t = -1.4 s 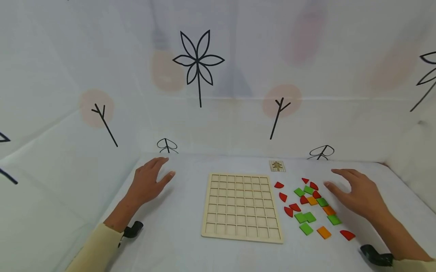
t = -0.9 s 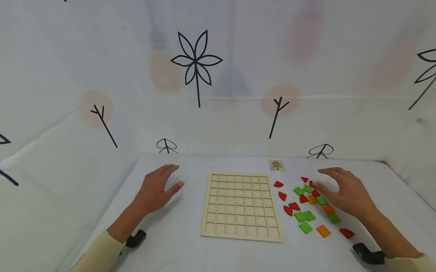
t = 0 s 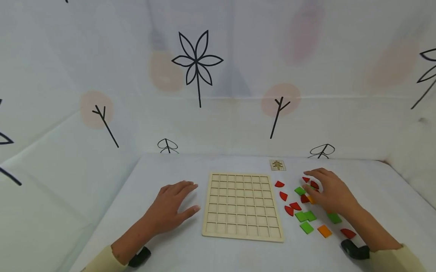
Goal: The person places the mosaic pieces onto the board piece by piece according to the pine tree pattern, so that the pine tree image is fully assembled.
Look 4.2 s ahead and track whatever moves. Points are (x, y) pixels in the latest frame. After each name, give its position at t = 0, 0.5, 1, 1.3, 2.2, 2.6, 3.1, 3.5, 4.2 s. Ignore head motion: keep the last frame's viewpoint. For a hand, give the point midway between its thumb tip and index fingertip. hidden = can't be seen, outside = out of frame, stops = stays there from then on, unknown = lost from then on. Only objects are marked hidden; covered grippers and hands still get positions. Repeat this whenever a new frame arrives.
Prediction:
red triangle tile: (306, 180) (306, 180) (306, 180) (306, 179) (307, 179) (298, 177) (279, 170) (267, 171) (248, 175)
left hand: (204, 198) (214, 219) (216, 224) (216, 224) unknown
right hand: (310, 183) (313, 181) (312, 183) (312, 183) (314, 181) (304, 177) (285, 170) (274, 170) (255, 173)

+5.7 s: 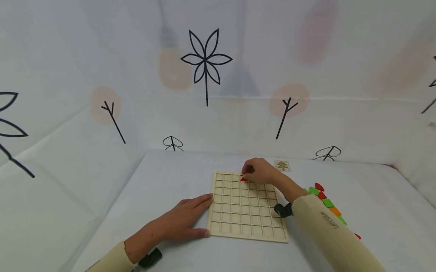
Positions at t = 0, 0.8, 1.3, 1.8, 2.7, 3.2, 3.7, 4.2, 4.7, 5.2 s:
red quarter-circle tile: (320, 187) (320, 187) (320, 187) (320, 187) (319, 185) (320, 185) (320, 181) (311, 183) stops
right hand: (250, 175) (280, 174) (303, 175) (319, 182) (323, 187) (324, 186) (326, 185) (317, 185) (318, 189) (320, 190)

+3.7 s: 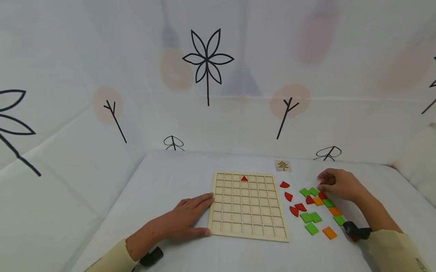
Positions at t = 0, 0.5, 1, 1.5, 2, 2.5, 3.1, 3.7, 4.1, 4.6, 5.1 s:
red quarter-circle tile: (320, 181) (312, 183) (314, 185) (314, 185) (301, 181) (279, 182) (259, 179) (253, 185) stops
right hand: (326, 185) (318, 185) (319, 189) (320, 190) (304, 184) (283, 185) (263, 179) (259, 184) (261, 184) (284, 178) (293, 184)

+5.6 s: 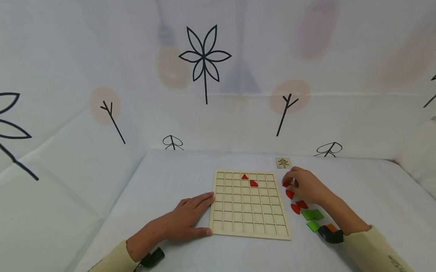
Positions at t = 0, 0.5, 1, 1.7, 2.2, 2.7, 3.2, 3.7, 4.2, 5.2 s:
red quarter-circle tile: (286, 184) (287, 186) (287, 184) (272, 180) (255, 180) (243, 180) (236, 180) stops
right hand: (292, 187) (294, 188) (293, 186) (277, 183) (263, 179) (251, 179) (243, 179) (244, 179) (243, 181) (254, 180)

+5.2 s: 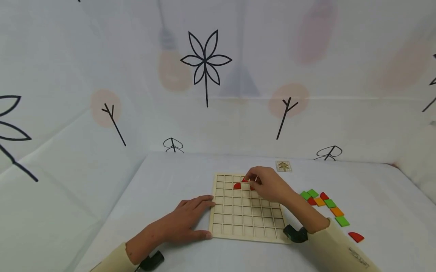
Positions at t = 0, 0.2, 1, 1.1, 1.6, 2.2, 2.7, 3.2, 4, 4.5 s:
green square tile: (305, 195) (305, 195) (305, 195) (304, 195) (304, 194) (304, 195) (303, 192) (290, 189) (262, 184) (251, 183)
right hand: (254, 183) (263, 184) (300, 193) (304, 193) (311, 197) (310, 198) (307, 195) (295, 191) (269, 184) (258, 182)

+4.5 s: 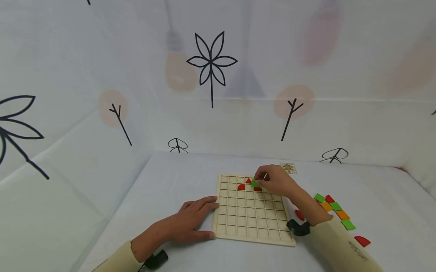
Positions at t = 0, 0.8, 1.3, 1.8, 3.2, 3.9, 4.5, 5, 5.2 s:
red quarter-circle tile: hidden hidden hidden hidden (293, 199) (294, 201) (289, 198) (273, 198) (266, 197)
right hand: (262, 182) (258, 183) (257, 186) (262, 186) (298, 203) (300, 205) (292, 201) (278, 196) (271, 193)

